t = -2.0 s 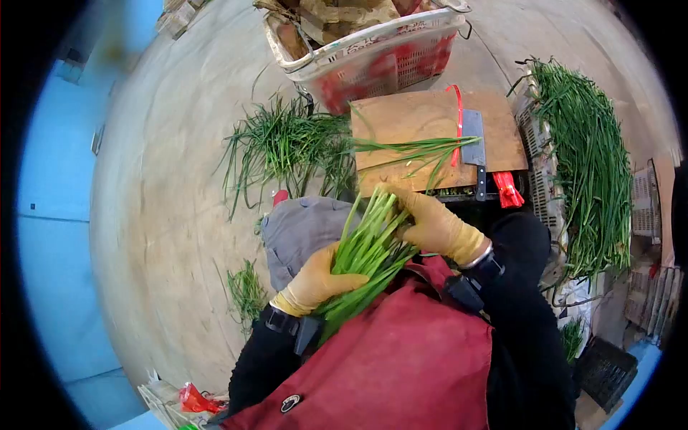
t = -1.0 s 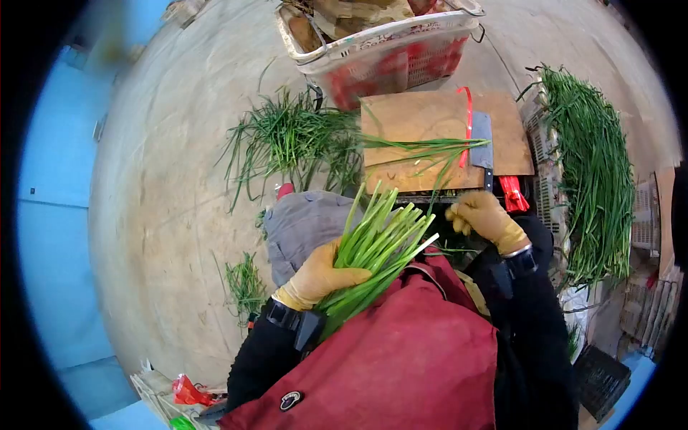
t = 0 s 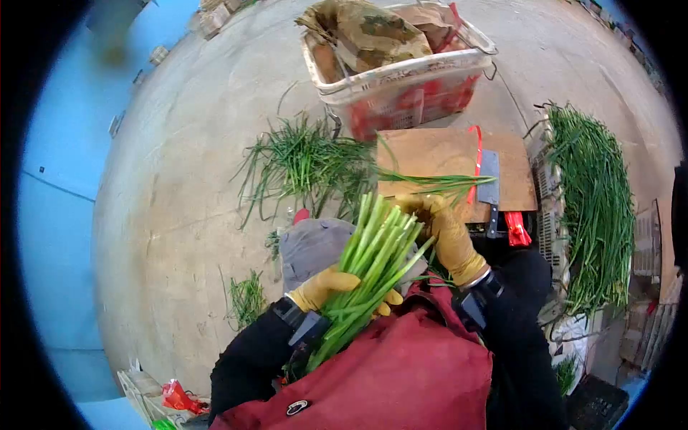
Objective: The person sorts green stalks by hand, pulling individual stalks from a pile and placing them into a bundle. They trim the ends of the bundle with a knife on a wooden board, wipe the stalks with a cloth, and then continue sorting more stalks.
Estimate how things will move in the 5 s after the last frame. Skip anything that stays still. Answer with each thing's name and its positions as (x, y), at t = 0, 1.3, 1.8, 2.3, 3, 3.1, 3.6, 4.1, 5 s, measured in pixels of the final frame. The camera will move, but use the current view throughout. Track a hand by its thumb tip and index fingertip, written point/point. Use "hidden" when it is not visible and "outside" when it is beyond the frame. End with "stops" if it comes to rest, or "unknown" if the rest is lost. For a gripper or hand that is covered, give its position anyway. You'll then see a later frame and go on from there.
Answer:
bunch of green chive stalks: (365, 273) (371, 273) (360, 274) (362, 275) (367, 278) (369, 278) (360, 279) (412, 272) (548, 218)
left hand: (355, 281)/(392, 272) (359, 275)/(394, 267) (349, 266)/(379, 260) (371, 287)/(387, 275) (371, 294)/(392, 281) (369, 289)/(395, 279) (365, 274)/(394, 268) (422, 298)/(430, 277) (325, 240)/(330, 223)
right hand: (439, 200)/(406, 202) (411, 251)/(400, 247) (407, 253)/(402, 256) (408, 235)/(400, 231) (420, 182)/(405, 175) (403, 201)/(383, 190) (418, 268)/(391, 249) (459, 225)/(438, 195) (675, 229)/(673, 205)

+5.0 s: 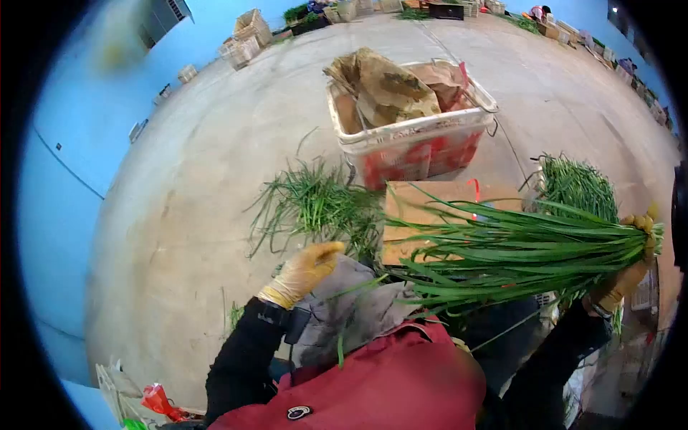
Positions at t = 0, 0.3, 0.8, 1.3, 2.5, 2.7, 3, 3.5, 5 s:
bunch of green chive stalks: (527, 252) (516, 261) (502, 269) (495, 278) (496, 272) (498, 269) (497, 283) (499, 294) (513, 280)
left hand: (337, 264)/(342, 252) (362, 238)/(361, 211) (380, 272)/(396, 257) (225, 204)/(236, 200) (417, 282)/(424, 258) (379, 289)/(367, 274) (366, 282)/(356, 280) (364, 271)/(371, 260) (395, 259)/(398, 244)
right hand: (649, 241)/(646, 221) (633, 247)/(632, 220) (602, 255)/(604, 228) (588, 264)/(590, 240) (596, 273)/(596, 249) (598, 277)/(599, 255) (596, 272)/(596, 249) (588, 267)/(587, 239) (611, 274)/(608, 256)

